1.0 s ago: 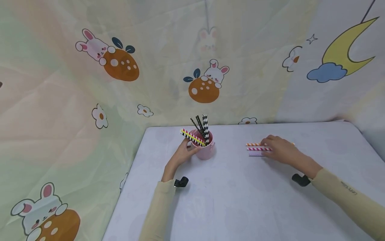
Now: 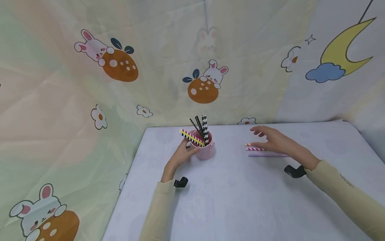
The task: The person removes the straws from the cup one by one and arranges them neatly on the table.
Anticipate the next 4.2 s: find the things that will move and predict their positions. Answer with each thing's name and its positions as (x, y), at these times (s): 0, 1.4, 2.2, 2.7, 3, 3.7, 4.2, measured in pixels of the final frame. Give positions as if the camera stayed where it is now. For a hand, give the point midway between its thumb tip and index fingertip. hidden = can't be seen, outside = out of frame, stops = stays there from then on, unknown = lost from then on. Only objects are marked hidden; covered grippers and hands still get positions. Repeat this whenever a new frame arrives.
right hand: (254, 138) (234, 130) (216, 131) (204, 138) (199, 142) (196, 143) (196, 144)

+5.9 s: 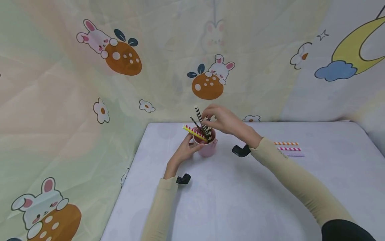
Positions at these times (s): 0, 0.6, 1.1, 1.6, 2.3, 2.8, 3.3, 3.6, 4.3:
black and white striped straw: (202, 122) (217, 115) (234, 123) (250, 134) (268, 144) (275, 157) (277, 159) stops
right hand: (204, 122) (220, 117) (237, 124) (254, 135) (272, 149) (274, 157) stops

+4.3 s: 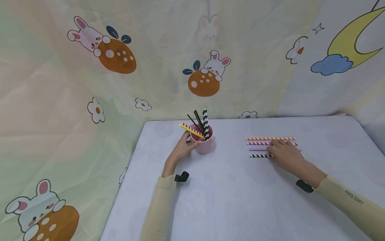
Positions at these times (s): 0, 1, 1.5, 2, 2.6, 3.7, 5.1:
right hand: (272, 155) (252, 138) (231, 131) (213, 124) (198, 128) (195, 132) (193, 124)

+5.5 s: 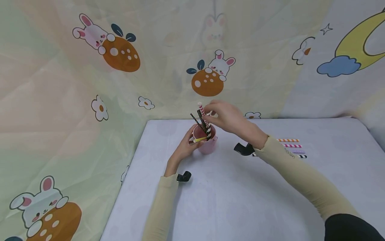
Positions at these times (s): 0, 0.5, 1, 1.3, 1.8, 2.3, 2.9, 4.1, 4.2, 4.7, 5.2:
red and white striped straw: (205, 117) (233, 120) (259, 137) (272, 150) (283, 158) (282, 163) stops
right hand: (205, 118) (234, 125) (261, 140) (271, 151) (283, 163) (280, 166) (277, 164) (274, 162) (273, 160) (262, 146) (248, 137)

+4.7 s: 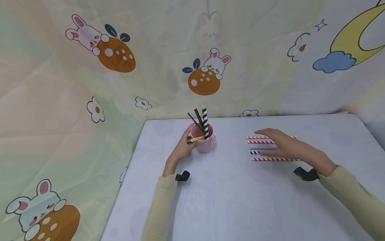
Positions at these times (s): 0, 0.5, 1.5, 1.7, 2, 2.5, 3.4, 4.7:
yellow straw: (197, 139) (197, 139) (197, 139) (197, 139) (197, 139) (197, 139) (194, 137) (209, 121)
right hand: (260, 144) (245, 135) (214, 130) (209, 132) (203, 136) (201, 138) (200, 140) (211, 126)

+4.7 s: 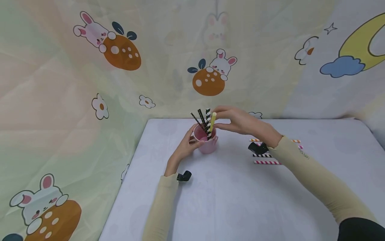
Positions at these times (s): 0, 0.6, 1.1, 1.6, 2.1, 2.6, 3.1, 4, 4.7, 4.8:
yellow straw: (213, 122) (243, 129) (262, 139) (281, 156) (287, 165) (283, 170) stops
right hand: (215, 127) (245, 135) (266, 147) (284, 161) (292, 171) (286, 172) (286, 171) (285, 168) (256, 139) (250, 136)

